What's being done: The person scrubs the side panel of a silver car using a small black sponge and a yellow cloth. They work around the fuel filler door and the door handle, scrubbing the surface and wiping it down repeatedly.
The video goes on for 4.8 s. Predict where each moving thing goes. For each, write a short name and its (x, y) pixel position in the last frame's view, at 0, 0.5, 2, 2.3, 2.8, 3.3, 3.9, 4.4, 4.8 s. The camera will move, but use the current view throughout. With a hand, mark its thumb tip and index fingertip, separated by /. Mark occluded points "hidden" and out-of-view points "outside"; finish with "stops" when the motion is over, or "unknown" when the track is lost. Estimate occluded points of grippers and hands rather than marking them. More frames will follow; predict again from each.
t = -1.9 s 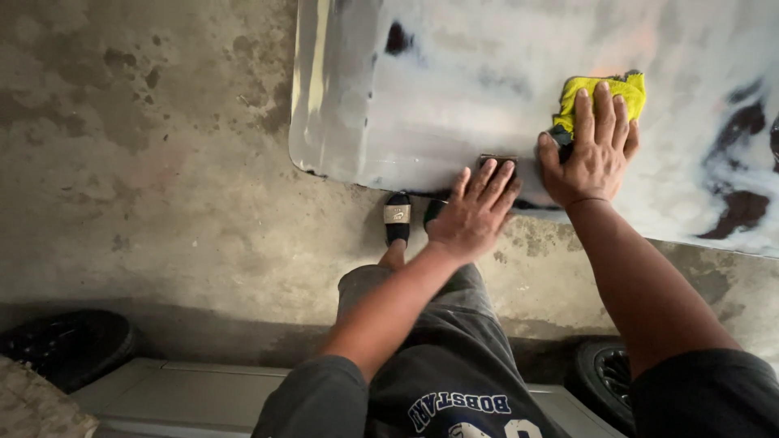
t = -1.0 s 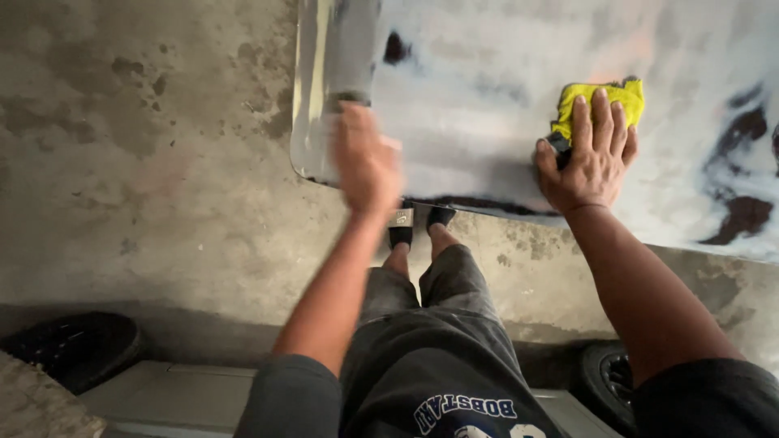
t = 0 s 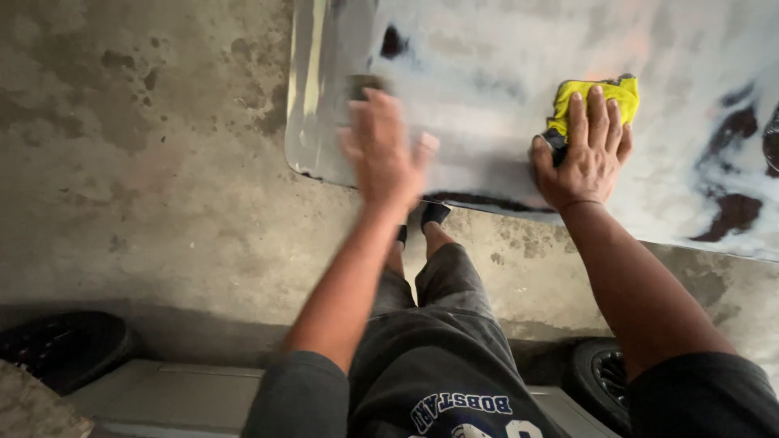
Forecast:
small black sanding sponge: (368, 97) (375, 85) (320, 222) (315, 228) (303, 251) (376, 225) (490, 226) (521, 209) (518, 212)
yellow and grey cloth: (590, 112) (588, 113) (437, 162) (614, 180) (412, 185) (583, 173) (523, 151) outside (565, 158)
left hand: (431, 141)/(398, 99) (443, 133)/(410, 88) (304, 230)/(302, 209) (298, 232)/(300, 211) (286, 245)/(288, 223) (345, 218)/(351, 195) (445, 225)/(449, 203) (475, 209)/(481, 186) (468, 210)/(473, 187)
right hand: (538, 144)/(577, 94) (537, 146)/(574, 97) (440, 199)/(425, 181) (564, 198)/(594, 168) (422, 191)/(416, 174) (674, 225)/(697, 216) (539, 192)/(552, 145) outside (582, 203)/(579, 160)

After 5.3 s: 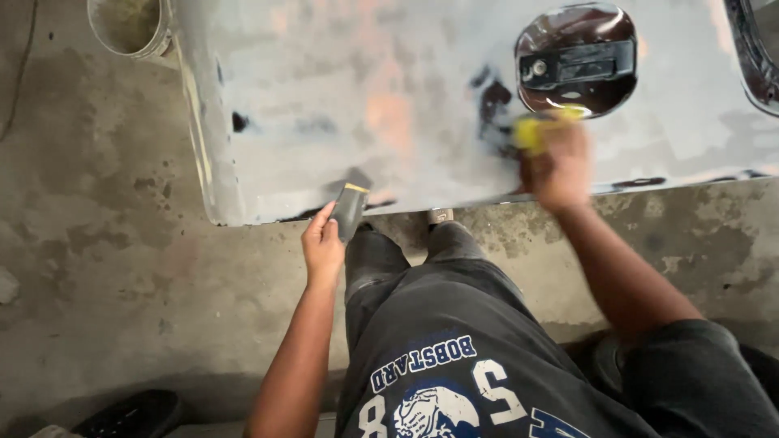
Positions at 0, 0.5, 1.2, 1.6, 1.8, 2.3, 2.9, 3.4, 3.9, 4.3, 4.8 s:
small black sanding sponge: (348, 211) (316, 211) (392, 136) (403, 125) (455, 105) (496, 67) (501, 54) (422, 100) (439, 62) outside outside
yellow and grey cloth: (544, 130) (397, 140) (392, 184) (383, 187) (375, 189) outside outside (361, 102) stops
left hand: (332, 221)/(333, 204) (306, 219)/(309, 201) (358, 171)/(342, 152) (388, 218)/(382, 176) (385, 210)/(381, 173) outside outside (380, 104)/(354, 76) stops
right hand: (530, 159)/(536, 129) (383, 175)/(388, 138) (377, 211)/(383, 176) (392, 158)/(384, 129) (442, 138)/(439, 109) (481, 97)/(510, 55) (487, 91)/(489, 58) (438, 137)/(426, 101) (436, 119)/(441, 68) (522, 26)/outside (507, 21)/outside

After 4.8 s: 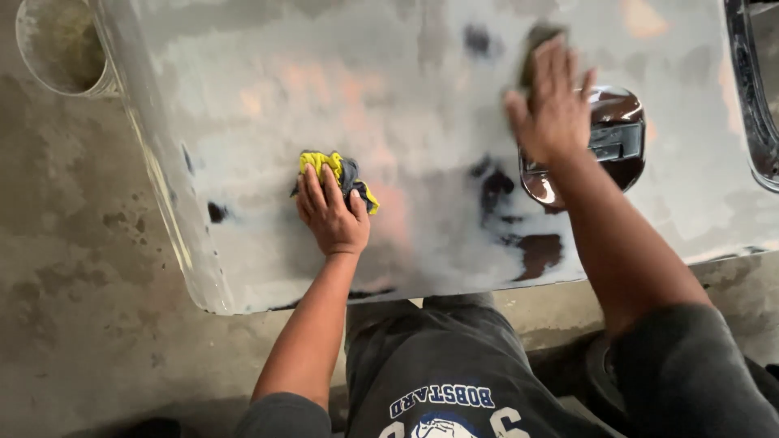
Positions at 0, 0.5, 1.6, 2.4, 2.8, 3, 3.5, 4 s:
small black sanding sponge: (544, 49) (440, 177) (438, 199) (424, 202) (506, 165) (434, 190) (472, 147) (502, 99)
yellow and grey cloth: (335, 179) (333, 182) (344, 229) (373, 215) (292, 218) (294, 218) (294, 211) (409, 141)
left hand: (355, 191)/(323, 165) (355, 196)/(324, 170) (381, 245)/(349, 217) (392, 240)/(375, 207) (313, 232)/(287, 203) (313, 231)/(287, 202) (324, 219)/(289, 195) (443, 153)/(414, 120)
right hand: (492, 108)/(516, 57) (441, 222)/(444, 169) (433, 251)/(432, 203) (415, 263)/(417, 209) (464, 202)/(477, 162) (402, 231)/(418, 186) (449, 194)/(452, 152) (520, 131)/(501, 101)

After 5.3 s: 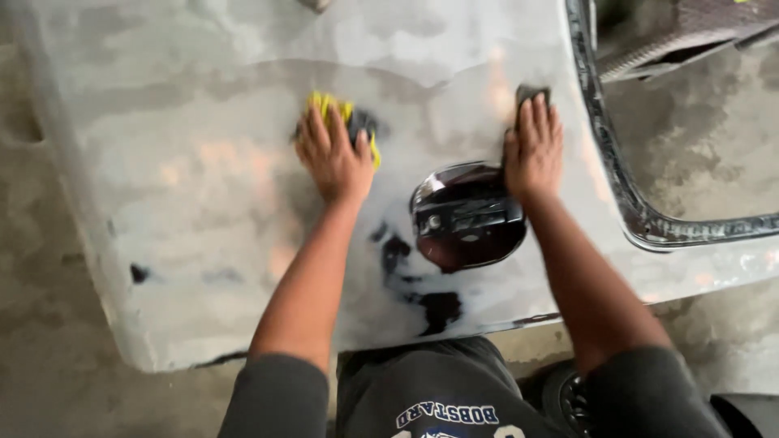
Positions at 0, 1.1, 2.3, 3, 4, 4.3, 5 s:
small black sanding sponge: (532, 105) (332, 186) (341, 239) (493, 99) (350, 221) (374, 103) (403, 135)
yellow and grey cloth: (340, 127) (273, 234) (277, 217) (358, 76) (292, 205) stops
left hand: (368, 135)/(336, 104) (293, 246)/(267, 221) (302, 224)/(273, 200) (389, 97)/(369, 55) (315, 218)/(289, 195) stops
right hand: (508, 134)/(524, 103) (356, 224)/(336, 183) (345, 279)/(337, 231) (471, 147)/(485, 103) (364, 264)/(346, 218) (365, 162)/(371, 114) (386, 199)/(401, 151)

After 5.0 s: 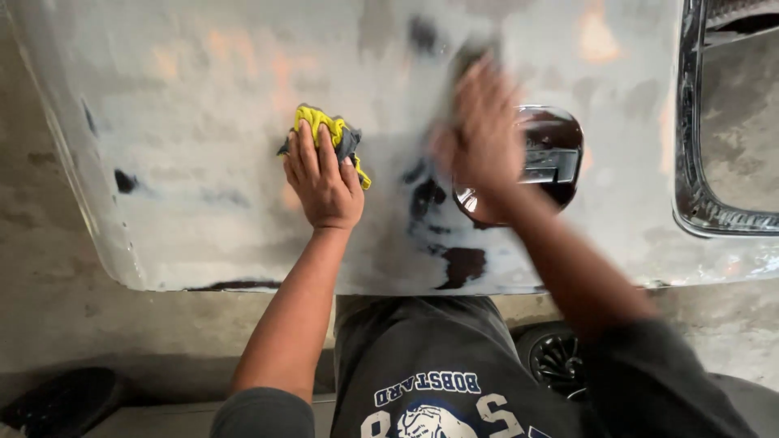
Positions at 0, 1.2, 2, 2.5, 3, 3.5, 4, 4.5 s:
small black sanding sponge: (472, 67) (369, 131) (380, 16) (406, 141) (414, 196) (606, 262) (420, 279) (566, 236)
yellow and grey cloth: (324, 140) (319, 130) (319, 129) (325, 127) (328, 130) (452, 208) (335, 249) (402, 185)
left hand: (349, 159)/(321, 125) (346, 151)/(320, 115) (345, 150)/(319, 113) (348, 149)/(323, 113) (350, 147)/(322, 111) (461, 241)/(468, 210) (362, 263)/(347, 234) (428, 197)/(402, 166)
right hand: (435, 144)/(463, 88) (384, 182)/(366, 125) (379, 78)/(376, 18) (424, 188)/(406, 140) (410, 253)/(407, 202) (550, 273)/(597, 254) (422, 322)/(426, 282) (548, 280)/(563, 236)

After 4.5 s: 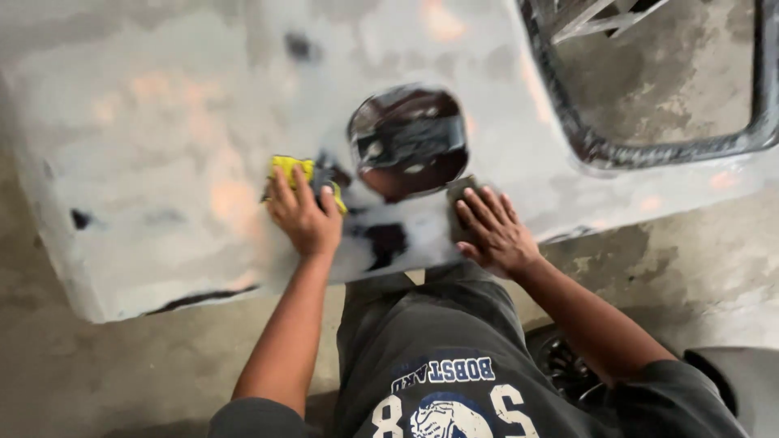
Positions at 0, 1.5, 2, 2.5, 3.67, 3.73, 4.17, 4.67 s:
small black sanding sponge: (464, 202) (468, 20) (464, 17) (466, 22) (428, 70) (419, 33) (427, 14) outside
yellow and grey cloth: (303, 183) outside (384, 14) outside outside outside outside outside
left hand: (330, 190)/(298, 166) outside (403, 35)/outside (432, 14)/outside outside outside outside outside
right hand: (460, 246)/(460, 202) (434, 68)/(463, 21) (431, 67)/(460, 21) (430, 73)/(451, 27) (430, 114)/(422, 75) (415, 73)/(411, 32) (412, 67)/(416, 13) outside

